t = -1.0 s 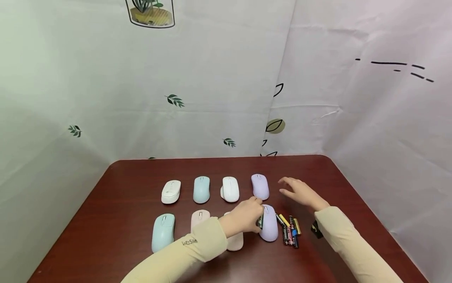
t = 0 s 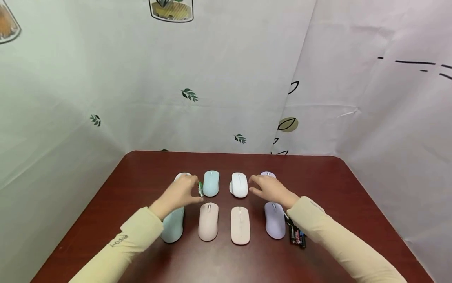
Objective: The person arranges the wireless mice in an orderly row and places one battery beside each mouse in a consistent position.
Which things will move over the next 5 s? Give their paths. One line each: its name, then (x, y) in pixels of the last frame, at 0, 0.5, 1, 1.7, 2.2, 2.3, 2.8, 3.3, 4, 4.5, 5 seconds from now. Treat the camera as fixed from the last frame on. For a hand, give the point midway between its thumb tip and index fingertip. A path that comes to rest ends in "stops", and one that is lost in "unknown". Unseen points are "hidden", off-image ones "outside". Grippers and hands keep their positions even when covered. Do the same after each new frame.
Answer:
green battery: (201, 189) (174, 189) (160, 191) (158, 192) (161, 195) (162, 194) (168, 188) (171, 183) (172, 180) (172, 182) (171, 185)
left hand: (196, 197) (168, 195) (154, 197) (152, 199) (155, 201) (156, 200) (162, 193) (165, 187) (166, 186) stops
right hand: (248, 189) (232, 189) (204, 193) (183, 184) (178, 187) (177, 188) (177, 191) (176, 192) stops

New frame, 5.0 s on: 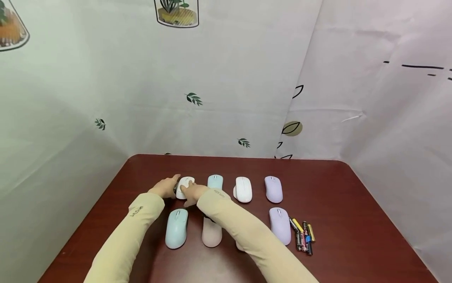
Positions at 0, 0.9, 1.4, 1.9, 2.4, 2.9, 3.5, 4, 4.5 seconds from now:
left hand: (172, 188) (174, 182) (194, 186) (226, 193) (252, 207) (272, 216) (284, 213) (292, 222) (296, 227)
right hand: (177, 198) (181, 196) (191, 207) (230, 211) (271, 185) (290, 185) (297, 190) (299, 190) (301, 191)

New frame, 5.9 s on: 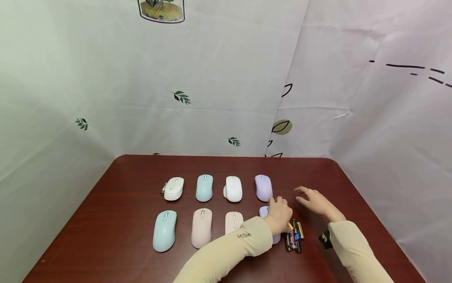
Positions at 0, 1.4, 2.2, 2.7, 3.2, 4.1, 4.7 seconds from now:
black battery with silver markings: hidden (267, 223) (248, 222) (231, 216) (212, 208) (191, 206) (184, 209)
left hand: (288, 228) (266, 226) (247, 228) (228, 222) (209, 213) (188, 210) (181, 213)
right hand: (294, 197) (279, 200) (256, 207) (246, 209) (229, 202) (202, 189) (196, 187)

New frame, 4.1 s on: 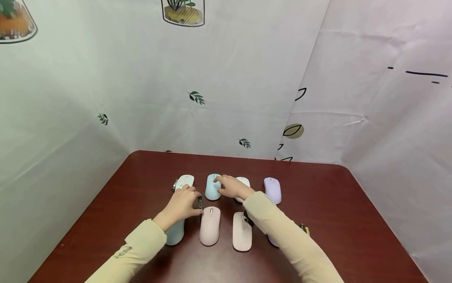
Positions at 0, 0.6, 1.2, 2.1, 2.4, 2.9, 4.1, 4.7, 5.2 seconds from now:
black battery with silver markings: (201, 203) (194, 205) (199, 198) (206, 184) (206, 182) hidden hidden hidden (205, 185)
left hand: (197, 207) (190, 210) (196, 203) (201, 189) (201, 186) (202, 188) (202, 186) (209, 180) (229, 190)
right hand: (212, 187) (206, 185) (206, 188) (206, 189) (206, 187) (206, 187) (205, 186) (225, 177) (245, 173)

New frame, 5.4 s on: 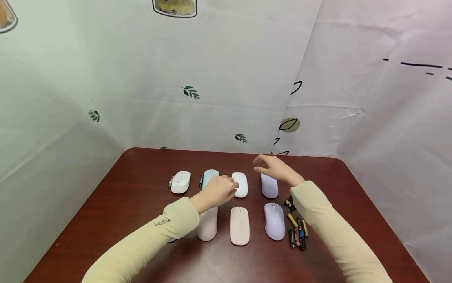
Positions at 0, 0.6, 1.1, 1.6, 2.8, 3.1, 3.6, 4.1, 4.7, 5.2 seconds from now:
black battery: (292, 239) (292, 239) (292, 239) (292, 239) (292, 243) (292, 244) (290, 244) (284, 238) (253, 213) (232, 210)
left hand: (233, 192) (259, 210) (281, 224) (289, 239) (293, 246) (291, 246) (294, 248) (288, 243) (254, 218) (232, 213)
right hand: (252, 167) (279, 174) (288, 180) (295, 184) (295, 189) (292, 189) (286, 190) (283, 188) (274, 188) (257, 191)

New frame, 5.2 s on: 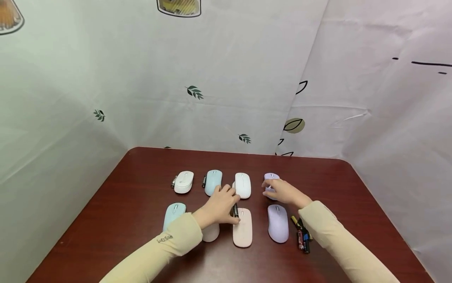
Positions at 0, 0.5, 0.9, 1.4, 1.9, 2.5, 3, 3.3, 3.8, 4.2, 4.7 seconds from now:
black battery: (235, 211) (223, 204) (223, 198) (228, 190) (231, 181) hidden hidden hidden hidden (231, 189) (231, 189)
left hand: (235, 214) (221, 210) (220, 204) (225, 196) (228, 187) (232, 183) (233, 181) (231, 182) (231, 181) (229, 179) (234, 175)
right hand: (261, 192) (243, 187) (236, 184) (236, 186) (235, 186) (235, 185) (236, 186) (235, 186) (236, 186) (238, 179) (256, 168)

